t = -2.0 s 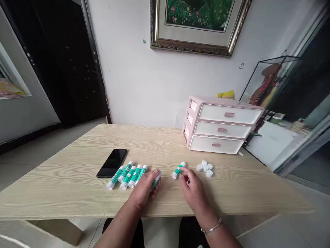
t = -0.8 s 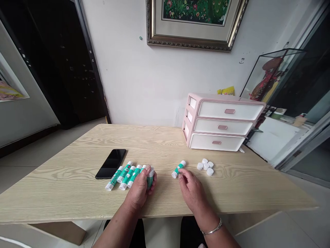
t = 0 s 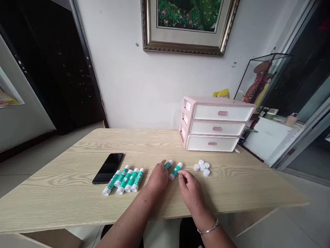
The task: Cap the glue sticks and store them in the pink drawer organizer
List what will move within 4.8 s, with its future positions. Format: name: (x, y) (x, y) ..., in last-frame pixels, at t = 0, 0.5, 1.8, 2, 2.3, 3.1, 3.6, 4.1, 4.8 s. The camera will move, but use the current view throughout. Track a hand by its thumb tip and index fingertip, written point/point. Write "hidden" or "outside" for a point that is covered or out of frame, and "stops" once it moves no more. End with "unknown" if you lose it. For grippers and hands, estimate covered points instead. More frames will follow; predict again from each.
green and white glue stick: (167, 166) (174, 170) stops
green and white glue stick: (138, 179) (138, 179) (138, 179) (138, 179) (140, 178) (160, 174) (162, 179) stops
white glue stick cap: (196, 167) (196, 167) hidden hidden (194, 170) (183, 171) (168, 176) (167, 178) (164, 178)
left hand: (165, 169)/(166, 160) (169, 172)/(170, 166) (152, 178)/(154, 173) (141, 178)/(140, 172) (141, 180)/(138, 179) (161, 178)/(161, 175) (164, 186)/(167, 178) stops
right hand: (182, 175)/(177, 173) (184, 174)/(180, 172) (198, 169)/(193, 161) (197, 171)/(192, 166) (196, 172)/(191, 167) (183, 172)/(182, 166) (173, 179)/(170, 171) (172, 180)/(168, 170) (168, 185)/(162, 171)

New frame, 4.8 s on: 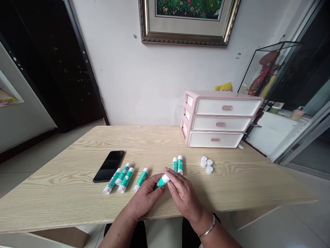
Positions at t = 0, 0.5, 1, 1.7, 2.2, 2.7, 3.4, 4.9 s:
green and white glue stick: (161, 182) (150, 185) (144, 185) (140, 185) (136, 184) (151, 175) (168, 167) (171, 171)
white glue stick cap: (166, 178) (153, 178) (146, 179) (140, 178) (137, 178) (151, 164) (170, 161) (172, 162)
left hand: (166, 186)/(171, 174) (150, 173)/(155, 189) (147, 174)/(150, 189) (141, 172)/(144, 190) (138, 172)/(142, 187) (153, 173)/(157, 172) (168, 171)/(170, 161) (145, 179)/(143, 178)
right hand: (171, 184)/(164, 170) (178, 180)/(176, 170) (178, 177)/(176, 170) (178, 178)/(175, 172) (178, 178)/(175, 172) (179, 178)/(175, 173) (180, 178)/(174, 175) (203, 171)/(201, 169)

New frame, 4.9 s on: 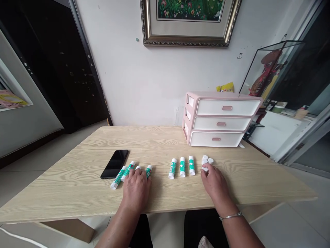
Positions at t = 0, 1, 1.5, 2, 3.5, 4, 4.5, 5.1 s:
green and white glue stick: (147, 172) (164, 175) (162, 172) (159, 171) (152, 178) (149, 176) (163, 166) (170, 169)
white glue stick cap: (205, 169) (188, 169) (191, 165) (167, 164) (153, 172) (149, 169) (164, 161) (170, 162)
left hand: (149, 176)/(147, 175) (163, 177)/(164, 175) (165, 174)/(164, 172) (162, 179)/(165, 175) (153, 168)/(157, 183) (148, 166)/(154, 178) (163, 167)/(163, 162) (167, 171)/(168, 166)
right hand: (204, 169)/(202, 167) (191, 171)/(184, 165) (192, 166)/(190, 159) (171, 167)/(168, 160) (174, 171)/(171, 169) (184, 167)/(182, 164) (201, 161)/(199, 159) (209, 158)/(207, 155)

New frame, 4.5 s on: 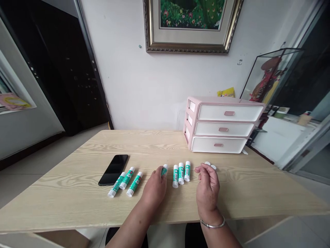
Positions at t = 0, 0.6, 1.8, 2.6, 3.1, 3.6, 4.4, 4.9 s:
green and white glue stick: (163, 172) (171, 176) stops
green and white glue stick: (135, 184) (135, 184) (148, 179) (152, 178) (153, 180) (154, 180) (155, 183) (149, 183)
white glue stick cap: (207, 169) (207, 169) (206, 169) (203, 173) (178, 168) (161, 172) (159, 178) (153, 177)
left hand: (164, 174)/(164, 168) (168, 178)/(169, 172) (148, 181)/(150, 173) (158, 180)/(159, 176) (159, 183)/(160, 177) (159, 184)/(160, 179) (160, 188)/(164, 177) (151, 178)/(154, 190)
right hand: (203, 169)/(201, 166) (211, 165)/(210, 161) (207, 170)/(203, 166) (205, 174)/(200, 170) (179, 169)/(177, 164) (164, 174)/(163, 169) (163, 178)/(160, 174) (165, 182)/(161, 175)

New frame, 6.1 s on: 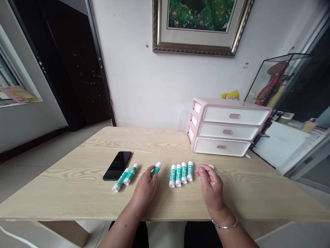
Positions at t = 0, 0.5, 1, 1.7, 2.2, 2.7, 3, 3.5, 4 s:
green and white glue stick: (155, 171) (167, 173) (167, 177) stops
green and white glue stick: (130, 174) (130, 174) (137, 172) (146, 168) (157, 169) (158, 172) (158, 173) (148, 176) (147, 175)
white glue stick cap: (158, 165) (168, 167) stops
white glue stick cap: (211, 174) (211, 175) (211, 175) (202, 167) (166, 161) (163, 166) (161, 168) (150, 170) (148, 170)
left hand: (157, 173)/(156, 167) (168, 177)/(168, 171) (143, 172)/(143, 167) (149, 168)/(149, 165) (161, 170)/(162, 166) (164, 175)/(167, 169) (164, 174)/(166, 172) (150, 168)/(152, 182) (148, 167)/(151, 181)
right hand: (202, 170)/(199, 167) (214, 173)/(214, 168) (210, 175)/(209, 170) (201, 166)/(200, 162) (168, 163)/(167, 158) (167, 168)/(165, 163) (165, 173)/(162, 166) (168, 175)/(164, 173) (168, 174)/(166, 173)

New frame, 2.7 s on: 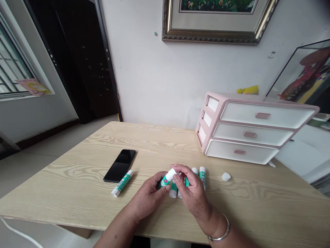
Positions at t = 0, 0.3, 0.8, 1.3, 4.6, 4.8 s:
green and white glue stick: (165, 181) (164, 182) (153, 184) (151, 183) (166, 184) (166, 184)
white glue stick cap: (171, 174) (169, 177) (155, 177) (152, 176) (171, 174) (171, 174)
left hand: (172, 185)/(175, 176) (171, 184)/(174, 180) (156, 174)/(157, 191) (153, 172)/(156, 189) (133, 217)/(133, 215) (130, 190)/(128, 184)
right hand: (176, 177)/(173, 169) (172, 182)/(169, 174) (176, 185)/(172, 182) (177, 184)/(174, 182) (223, 171)/(220, 167) (226, 170)/(223, 167)

